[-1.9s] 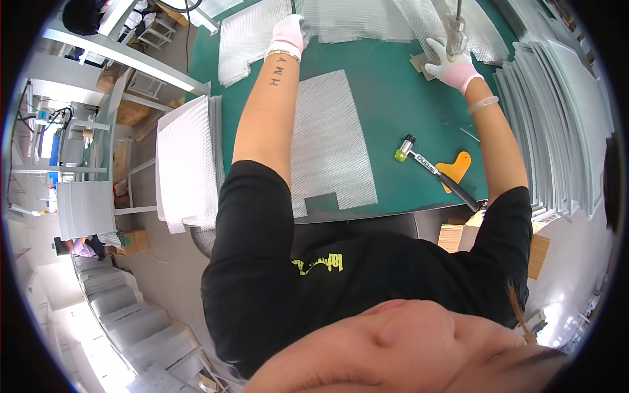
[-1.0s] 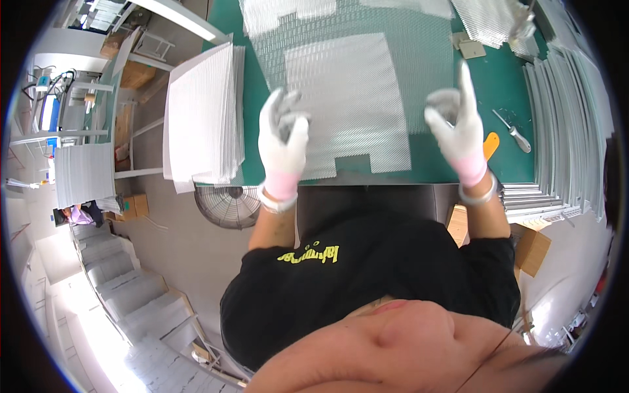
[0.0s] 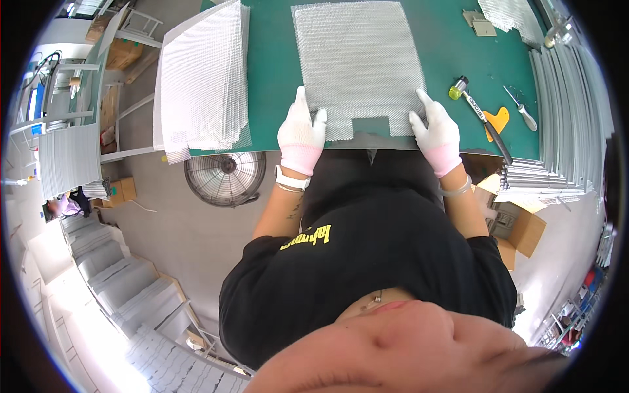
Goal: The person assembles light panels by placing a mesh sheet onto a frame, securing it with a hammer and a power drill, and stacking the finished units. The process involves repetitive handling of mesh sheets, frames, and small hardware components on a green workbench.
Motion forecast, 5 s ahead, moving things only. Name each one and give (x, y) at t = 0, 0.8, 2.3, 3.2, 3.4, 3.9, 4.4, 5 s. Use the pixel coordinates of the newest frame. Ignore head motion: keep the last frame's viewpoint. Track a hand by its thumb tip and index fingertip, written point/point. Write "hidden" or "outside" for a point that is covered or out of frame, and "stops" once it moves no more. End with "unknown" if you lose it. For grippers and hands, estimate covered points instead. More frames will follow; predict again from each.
notched metal mesh sheet: hidden hidden hidden (502, 5) (494, 6) (368, 53) stops
notched metal mesh sheet: (200, 81) (204, 79) (361, 67) (385, 46) (385, 46) (385, 46) hidden hidden
left hand: (325, 112)/(300, 89) (292, 134)/(284, 127) (327, 91)/(293, 63) (344, 65)/(326, 31) (398, 60)/(399, 33) (323, 89)/(295, 58) (347, 100)/(320, 69) (343, 99)/(316, 69)
right hand: (413, 114)/(419, 90) (235, 93)/(232, 57) (404, 99)/(413, 68) (512, 2)/outside (473, 11)/outside (436, 102)/(455, 60) (418, 102)/(428, 72) (451, 62)/(451, 50)

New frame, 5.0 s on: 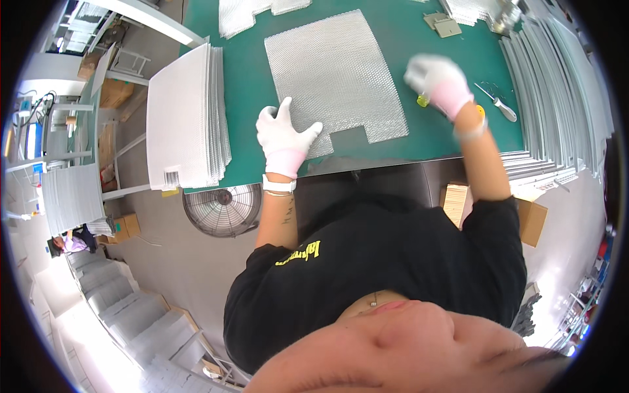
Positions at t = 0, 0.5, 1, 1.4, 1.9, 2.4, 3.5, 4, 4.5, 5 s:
notched metal mesh sheet: (334, 81) (341, 100) (343, 98) (344, 104) (342, 106) (341, 106) (350, 127) (354, 99) (344, 78) (344, 78)
grey plastic latch: (447, 28) (451, 29) (366, 183) (362, 181) (358, 178) (358, 181) (395, 187) (370, 155) (347, 128) (347, 128)
left hand: (318, 126)/(291, 100) (329, 158)/(314, 131) (333, 170)/(345, 169) (334, 172)/(346, 173) (351, 176)/(359, 183) (343, 179)/(358, 177) (390, 173)/(396, 142) (369, 137)/(382, 114) (382, 211)/(394, 193) (425, 207)/(431, 188)
right hand: (419, 71)/(418, 58) (451, 32)/(447, 26) (374, 178)/(368, 177) (367, 175)/(362, 175) (372, 169)/(370, 171) (382, 165)/(381, 173) (400, 171)/(393, 171) (376, 175)/(375, 168) (493, 182)/(488, 191) (497, 181)/(488, 190)

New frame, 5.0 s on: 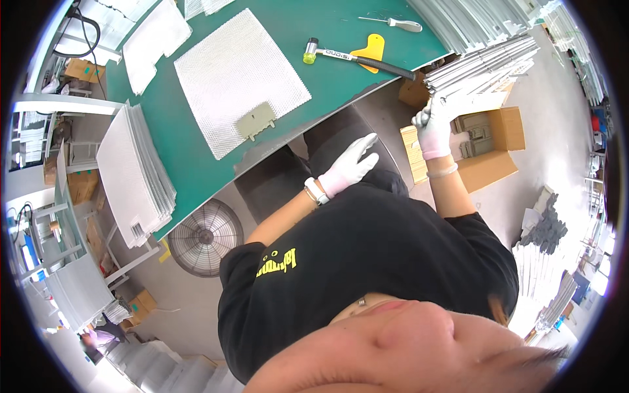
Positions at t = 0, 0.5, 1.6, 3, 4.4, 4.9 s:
notched metal mesh sheet: (242, 81) (242, 81) (242, 81) (238, 52) (227, 61) (108, 39)
grey plastic latch: (255, 120) (255, 120) (255, 120) (251, 88) (263, 94) (164, 91)
aluminium frame strip: (472, 84) (466, 104) (311, 223) (352, 153) (370, 162) (253, 189)
left hand: (373, 157)/(373, 137) (332, 164)/(336, 156) (146, 227)/(156, 199) (288, 68)/(296, 60) (208, 146)/(184, 129) (98, 192)/(89, 170)
right hand: (437, 96)/(432, 109) (436, 120)/(433, 122) (532, 54)/(520, 44) (334, 117)/(327, 94) (315, 69)/(308, 64) (224, 13)/(258, 17)

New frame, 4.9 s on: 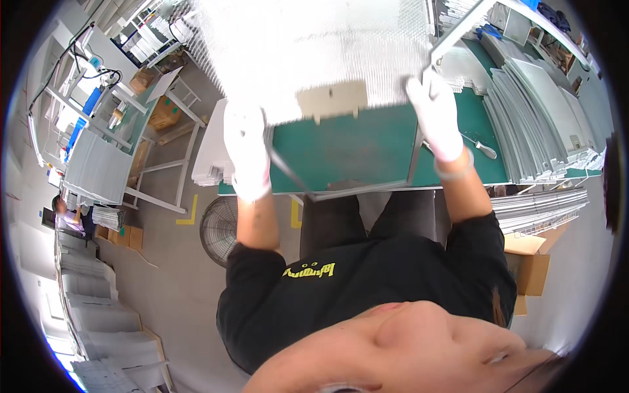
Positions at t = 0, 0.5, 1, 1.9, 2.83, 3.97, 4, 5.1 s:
notched metal mesh sheet: (324, 39) (353, 42) (356, 80) (355, 122) (374, 215) (351, 118) (350, 119) (370, 115)
grey plastic latch: (332, 99) (355, 93) (356, 135) (357, 158) (360, 167) (357, 152) (356, 153) (365, 139)
aluminium frame strip: (359, 190) (358, 169) (357, 163) (357, 163) (359, 161) (357, 159) (357, 159) (365, 142)
left hand: (250, 111)/(249, 96) (298, 102)/(290, 114) (292, 112)/(287, 106) (302, 137)/(293, 115) (312, 189)/(326, 182) (297, 110)/(295, 102) (296, 109)/(294, 101) (317, 107)/(316, 104)
right hand: (403, 84)/(417, 99) (411, 91)/(411, 90) (419, 94)/(426, 91) (417, 115)/(417, 102) (450, 236)/(453, 223) (389, 160)/(402, 137) (389, 161)/(401, 140) (427, 78)/(451, 36)

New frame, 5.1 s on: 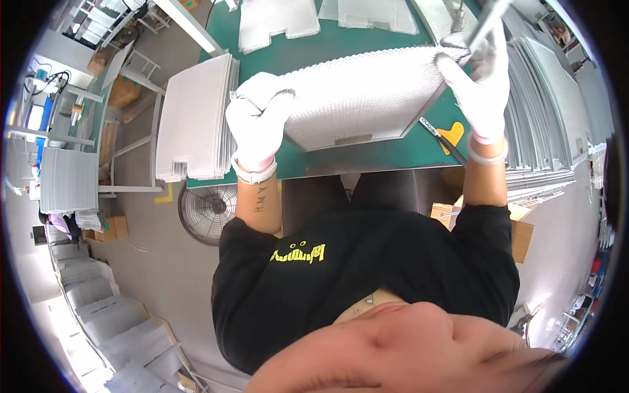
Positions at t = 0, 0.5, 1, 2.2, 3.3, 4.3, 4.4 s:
notched metal mesh sheet: (359, 101) (358, 108) (336, 114) (332, 112) (367, 209) (304, 84) (306, 85)
grey plastic latch: (354, 140) (352, 146) (342, 152) (336, 156) (352, 151) (250, 89) (250, 88)
aluminium frame strip: (354, 144) (353, 151) (342, 158) (337, 161) (352, 145) (235, 86) (236, 86)
mallet with black handle: (440, 139) (440, 139) (440, 139) (440, 139) (434, 133) (529, 80) (505, 77)
left hand: (288, 95)/(286, 92) (284, 92)/(279, 81) (275, 81)/(214, 72) (263, 80)/(242, 61) (277, 292)/(295, 247) (411, 79)/(401, 36) (410, 76)/(401, 34)
right hand: (439, 60)/(480, 13) (447, 70)/(407, 49) (395, 70)/(343, 54) (393, 65)/(346, 49) (439, 145)/(442, 127) (514, 123)/(516, 74) (497, 123)/(494, 78)

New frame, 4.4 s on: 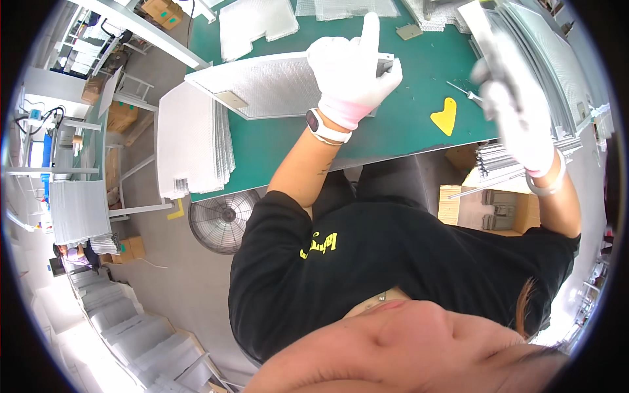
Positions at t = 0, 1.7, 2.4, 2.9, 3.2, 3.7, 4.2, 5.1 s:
notched metal mesh sheet: (285, 86) (291, 65) (264, 81) (275, 74) (282, 70) (297, 120) (316, 149) (396, 178)
grey plastic latch: (231, 99) (242, 65) (242, 66) (241, 67) (241, 67) (249, 88) (272, 115) hidden
aluminium frame strip: (217, 99) (234, 66) (243, 79) (236, 73) (231, 69) (241, 86) (272, 100) (390, 159)
mallet with black handle: (488, 44) (426, 102) stops
power drill with screw feeder: (429, 8) outside (298, 16) (289, 34) (416, 22) (361, 15) (335, 25) (349, 76)
left hand: (391, 59)/(372, 18) (399, 64)/(395, 55) (391, 67)/(385, 55) (388, 68)/(381, 64) (388, 71)/(380, 58) (348, 172)/(341, 170) (281, 114)/(264, 106) (375, 170)/(366, 156)

